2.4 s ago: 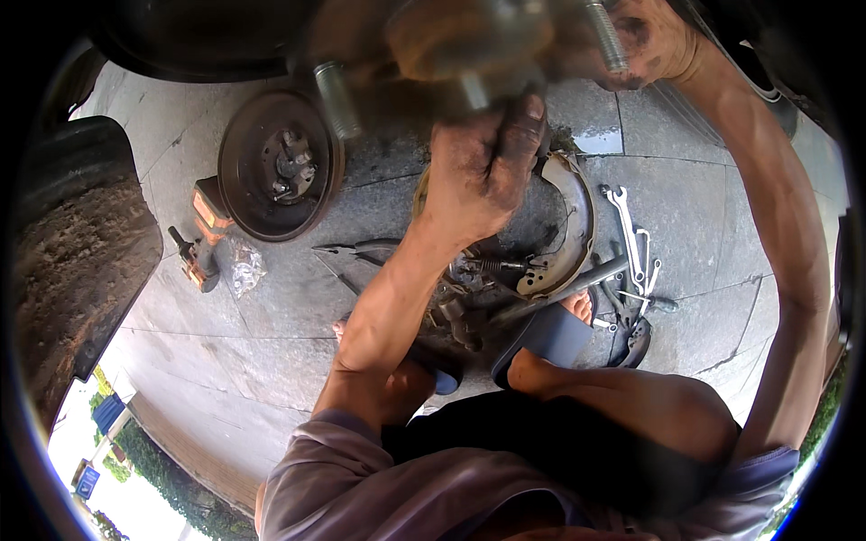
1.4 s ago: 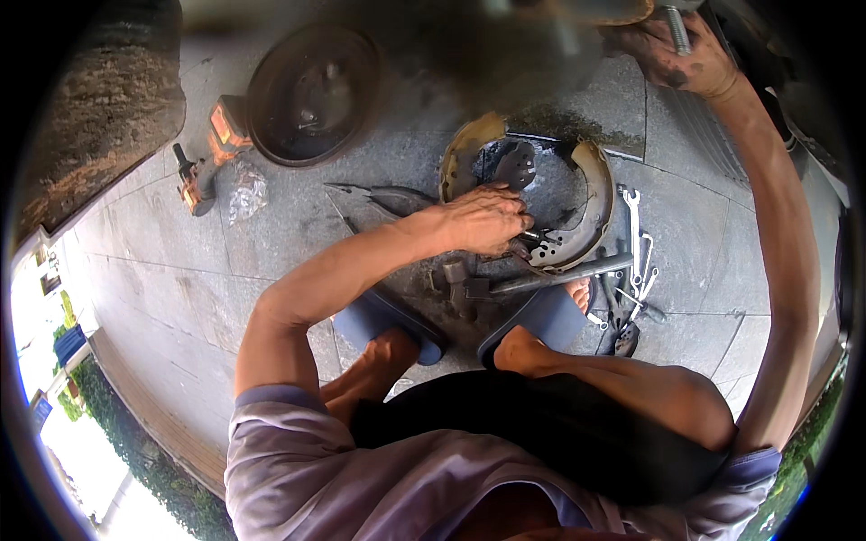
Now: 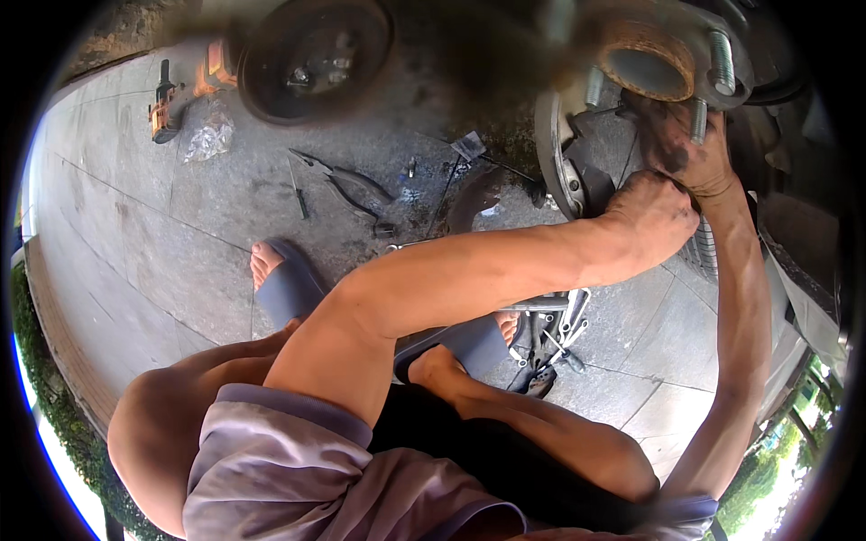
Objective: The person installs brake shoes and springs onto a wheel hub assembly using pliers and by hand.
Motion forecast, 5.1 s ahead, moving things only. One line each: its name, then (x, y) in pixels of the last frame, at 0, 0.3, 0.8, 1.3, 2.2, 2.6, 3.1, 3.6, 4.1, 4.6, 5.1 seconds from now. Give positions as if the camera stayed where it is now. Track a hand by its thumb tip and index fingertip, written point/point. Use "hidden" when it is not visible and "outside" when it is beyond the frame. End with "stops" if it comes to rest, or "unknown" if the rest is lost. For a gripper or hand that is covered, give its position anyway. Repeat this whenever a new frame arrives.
brake shoe assembly with springs: (595, 156) (619, 162) (583, 150) (554, 205) (548, 222) stops
needle-nose pliers: (338, 179) (338, 179) (338, 179) (338, 179) (338, 179) (338, 179) (338, 179) (338, 179) (338, 179) (441, 235) (633, 200)
left hand: (665, 225)/(661, 226) (679, 221)/(682, 216) (636, 196)/(635, 194) (576, 260)/(576, 258) (609, 121)/(593, 115) (595, 114)/(578, 104) (627, 139)/(611, 137) (627, 126)/(617, 142) (629, 132)/(614, 150) (603, 111)/(566, 139) (574, 90)/(557, 119)
right hand: (648, 127)/(627, 91) (670, 132)/(645, 94) (675, 129)/(654, 104) (665, 123)/(644, 94) (634, 130)/(621, 99) (632, 121)/(617, 93) (672, 125)/(653, 95) (674, 128)/(664, 96) (394, 222)/(394, 174) (426, 250)/(433, 230) (600, 237)/(607, 216)

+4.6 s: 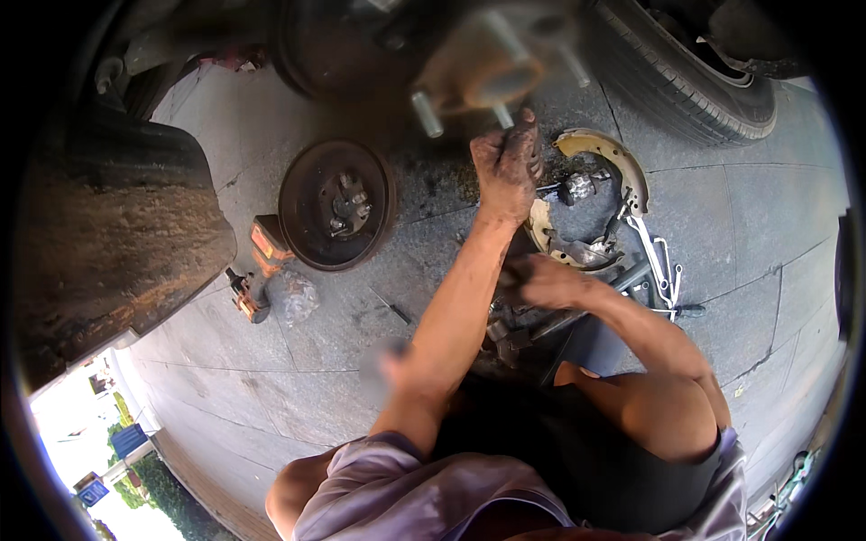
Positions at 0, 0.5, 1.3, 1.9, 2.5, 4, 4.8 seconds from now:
needle-nose pliers: (511, 281) (616, 159) (609, 152) (610, 154) (597, 154) (590, 143) (587, 113)
left hand: (538, 113)/(534, 155) (508, 117)/(515, 148) (495, 114)/(506, 156) (490, 115)/(504, 154) (487, 120)/(504, 153) (500, 123)/(523, 156) (539, 131)/(540, 147)
right hand: (512, 298)/(511, 279) (622, 202)/(617, 180) (608, 181)/(594, 154) (604, 181)/(593, 154) (589, 180)/(585, 155) (597, 160)/(604, 146) (609, 140)/(614, 130)

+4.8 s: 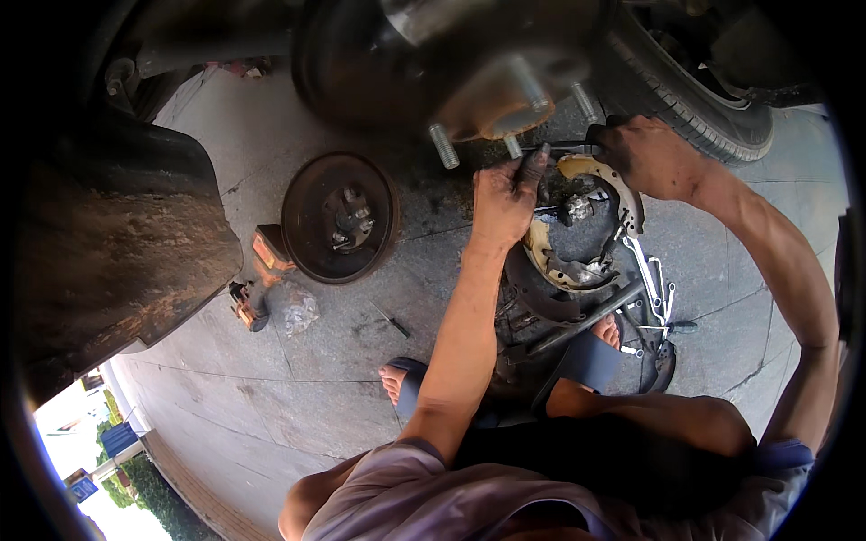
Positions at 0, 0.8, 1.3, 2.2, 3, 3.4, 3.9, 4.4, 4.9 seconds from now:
needle-nose pliers: (590, 143) (578, 149) (570, 144) (556, 136) (588, 153) (603, 162) (595, 157) (617, 165) (622, 162)
left hand: (542, 156)/(542, 171) (540, 166)/(531, 169) (518, 165)/(517, 154) (565, 151)/(562, 138) (548, 102)/(560, 112) (546, 100)/(557, 122) (543, 99)/(539, 88) (592, 296)/(579, 259) (589, 301)/(580, 271)
right hand: (608, 166)/(613, 156) (589, 157)/(591, 147) (589, 161)/(586, 142) (574, 147)/(577, 131) (587, 145)/(574, 90) (601, 173)/(594, 127) (600, 172)/(592, 145) (620, 191)/(610, 164) (626, 195)/(622, 172)

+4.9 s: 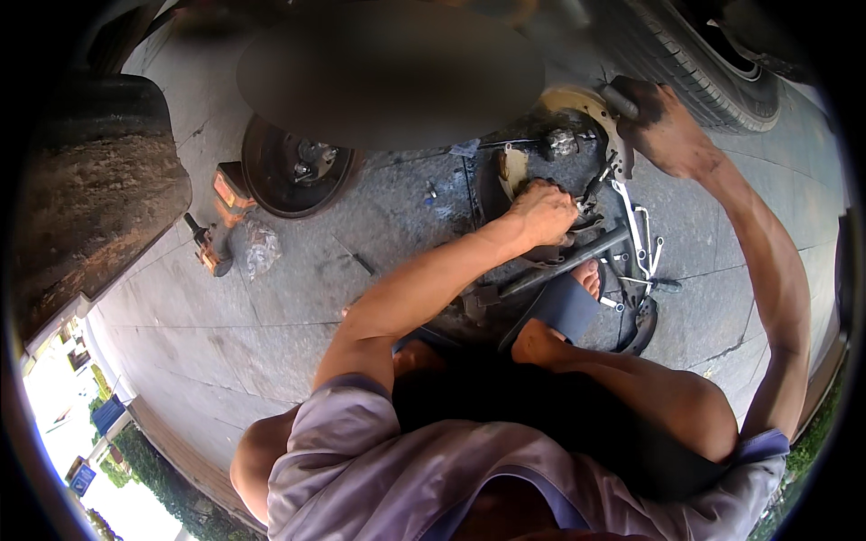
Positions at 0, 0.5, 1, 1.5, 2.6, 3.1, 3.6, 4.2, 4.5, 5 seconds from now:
brake shoe assembly with springs: (566, 162) (576, 166) (582, 164) (581, 163) (577, 151) (547, 89) (540, 63) (564, 76) (565, 70) (561, 60)
needle-nose pliers: (612, 95) (614, 94) (623, 95) (614, 95) (624, 95) (624, 85) (615, 78) (643, 82) stops
left hand: (568, 244)/(559, 211) (567, 188)/(552, 164) (548, 160)/(526, 153) (544, 133)/(538, 138) (523, 144)/(533, 149) (469, 73)/(493, 68) (462, 67)/(491, 50) (475, 57)/(512, 46) (452, 31)/(503, 20) (460, 35)/(509, 19)
right hand: (615, 130)/(611, 106) (613, 121)/(603, 97) (630, 122)/(617, 97) (619, 117)/(609, 91) (625, 122)/(621, 101) (662, 130)/(656, 116) (681, 134)/(674, 122) (705, 129)/(695, 113) (719, 124)/(680, 90) (719, 138)/(706, 126)

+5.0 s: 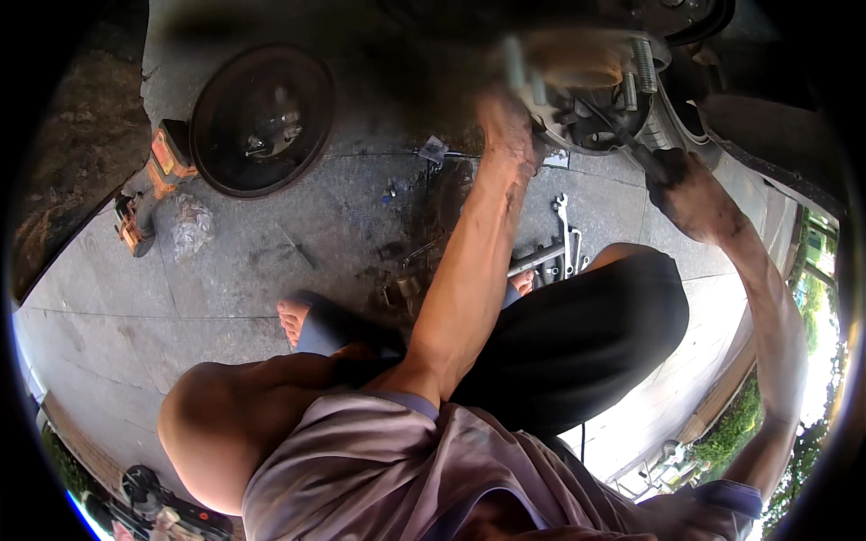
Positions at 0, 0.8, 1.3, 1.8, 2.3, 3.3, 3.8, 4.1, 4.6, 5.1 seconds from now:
brake shoe assembly with springs: (591, 119) (600, 124) (598, 128) (576, 125) (584, 137) (624, 179) (652, 179) (652, 179) (641, 156) (650, 172)
needle-nose pliers: (631, 142) (627, 152) (629, 162) (690, 194) (592, 218) stops
left hand: (489, 54)/(537, 56) (509, 61)/(538, 64) (513, 55)/(548, 61) (509, 48)/(543, 59) (521, 37)/(557, 69) (520, 85)/(536, 93) (510, 139)/(517, 121) (496, 157)/(588, 132) (490, 157)/(569, 111) (561, 167)/(565, 110)
right hand: (670, 194)/(662, 184) (640, 194)/(643, 204) (652, 214)/(653, 216) (702, 240)/(695, 202) (598, 191)/(648, 170) (662, 235)/(677, 193) (690, 221)/(692, 191) (694, 219)/(690, 183) (693, 222)/(701, 143) (697, 242)/(713, 163)

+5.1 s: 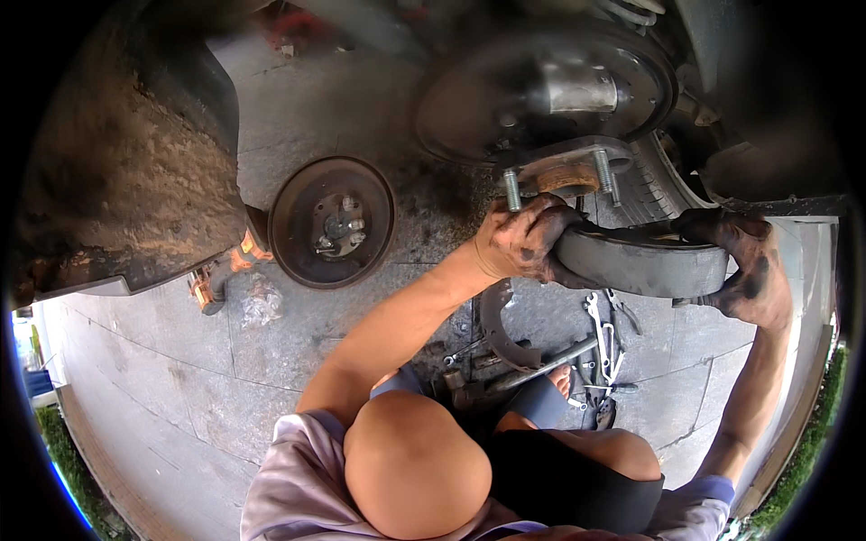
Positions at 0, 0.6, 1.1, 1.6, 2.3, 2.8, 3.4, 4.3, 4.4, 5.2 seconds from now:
brake shoe assembly with springs: (643, 254) (659, 237) (658, 243) (604, 253) (628, 191) (495, 196) (562, 154) (563, 119) (569, 120) (564, 114)
left hand: (575, 265)/(569, 215) (600, 288)/(570, 213) (582, 275)/(570, 217) (546, 275)/(535, 226) (504, 243)/(494, 214) (472, 173)/(446, 142) (471, 154)/(487, 142) (477, 146)/(471, 125) (481, 144)/(463, 115) (484, 140)/(441, 104)
right hand: (692, 305)/(691, 228) (719, 284)/(727, 207) (730, 266)/(712, 188) (674, 266)/(638, 212) (482, 235)/(458, 211) (447, 163)/(420, 132) (671, 167)/(706, 92) (656, 126)/(666, 113) (660, 126)/(664, 110) (645, 149)/(643, 104)

